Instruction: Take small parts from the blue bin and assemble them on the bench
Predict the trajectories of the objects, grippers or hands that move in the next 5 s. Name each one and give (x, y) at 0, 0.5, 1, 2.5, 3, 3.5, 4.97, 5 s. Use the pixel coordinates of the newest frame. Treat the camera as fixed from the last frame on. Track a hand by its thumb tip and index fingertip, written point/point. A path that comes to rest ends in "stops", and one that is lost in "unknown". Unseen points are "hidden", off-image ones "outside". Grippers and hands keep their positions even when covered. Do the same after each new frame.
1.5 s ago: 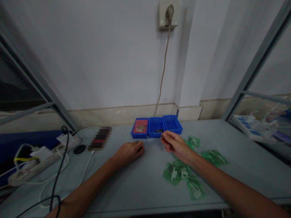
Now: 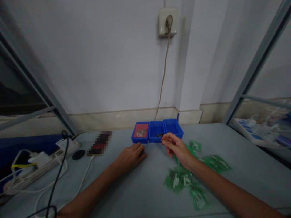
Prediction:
small metal screw: (162, 140) (160, 136) (159, 136) (166, 132) (165, 133) (163, 132) (161, 138) (161, 138)
left hand: (146, 152)/(143, 150) (146, 152)/(144, 152) (154, 153)/(153, 153) (152, 153)/(150, 151) (153, 154)/(150, 150) (153, 154)/(152, 152) (152, 151)/(155, 150) (152, 151)/(155, 150)
right hand: (162, 138)/(163, 137) (162, 137)/(161, 134) (162, 139)/(160, 135) (167, 131)/(165, 133) (166, 134)/(166, 131) (165, 133)/(164, 133) (161, 141)/(161, 136) (161, 141)/(162, 136)

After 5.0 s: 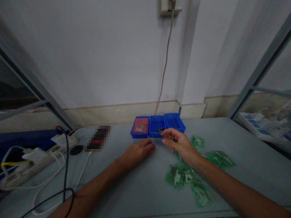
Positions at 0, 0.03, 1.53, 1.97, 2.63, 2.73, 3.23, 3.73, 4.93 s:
small metal screw: (162, 137) (162, 137) (166, 133) (167, 131) (156, 147) hidden hidden hidden (165, 135)
left hand: (153, 150)/(155, 149) (153, 150)/(155, 149) (151, 150)/(154, 149) (153, 151)/(150, 148) (151, 149)/(149, 148) (151, 148)/(149, 148) (150, 149)/(147, 146) stops
right hand: (163, 140)/(163, 135) (163, 140)/(163, 135) (167, 134)/(166, 134) (168, 132)/(168, 131) (158, 148)/(157, 148) (157, 154)/(154, 154) (156, 158)/(151, 154) (159, 149)/(155, 149) (165, 133)/(167, 138)

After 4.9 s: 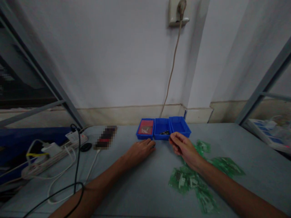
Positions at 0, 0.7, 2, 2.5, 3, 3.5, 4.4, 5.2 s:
small metal screw: (170, 137) (170, 136) (170, 136) (169, 133) (157, 150) (162, 145) (172, 134) (168, 140)
right hand: (171, 135)/(172, 140) (171, 135)/(171, 140) (171, 136)/(170, 137) (170, 134)/(171, 134) (161, 154)/(158, 153) (163, 150)/(159, 150) (173, 133)/(176, 144) (167, 141)/(170, 139)

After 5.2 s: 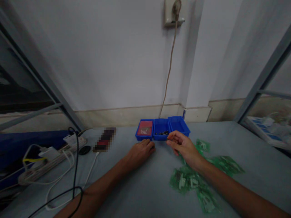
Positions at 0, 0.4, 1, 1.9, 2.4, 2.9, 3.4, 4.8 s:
small metal screw: (167, 140) (172, 135) (168, 139) (170, 136) (167, 140) (173, 133) hidden (169, 137)
right hand: (167, 141)/(169, 140) (172, 134)/(173, 143) (169, 137)/(171, 140) (170, 136)/(169, 138) (167, 141)/(168, 139) (174, 132)/(173, 134) (163, 149)/(160, 147) (169, 138)/(171, 143)

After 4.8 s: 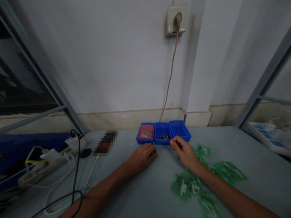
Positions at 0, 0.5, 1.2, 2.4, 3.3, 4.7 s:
right hand: (170, 142)/(172, 148) (170, 142)/(170, 144) (173, 138)/(175, 147) (173, 138)/(175, 145) (174, 137)/(175, 146) (175, 138)/(174, 139)

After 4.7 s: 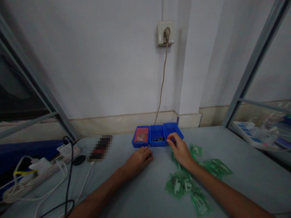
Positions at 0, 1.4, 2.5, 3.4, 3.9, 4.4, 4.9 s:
right hand: (168, 139)/(168, 140) (160, 154)/(157, 155) (165, 141)/(167, 143) (168, 138)/(170, 147) (165, 141)/(167, 144) (166, 139)/(170, 149) (164, 144)/(166, 144)

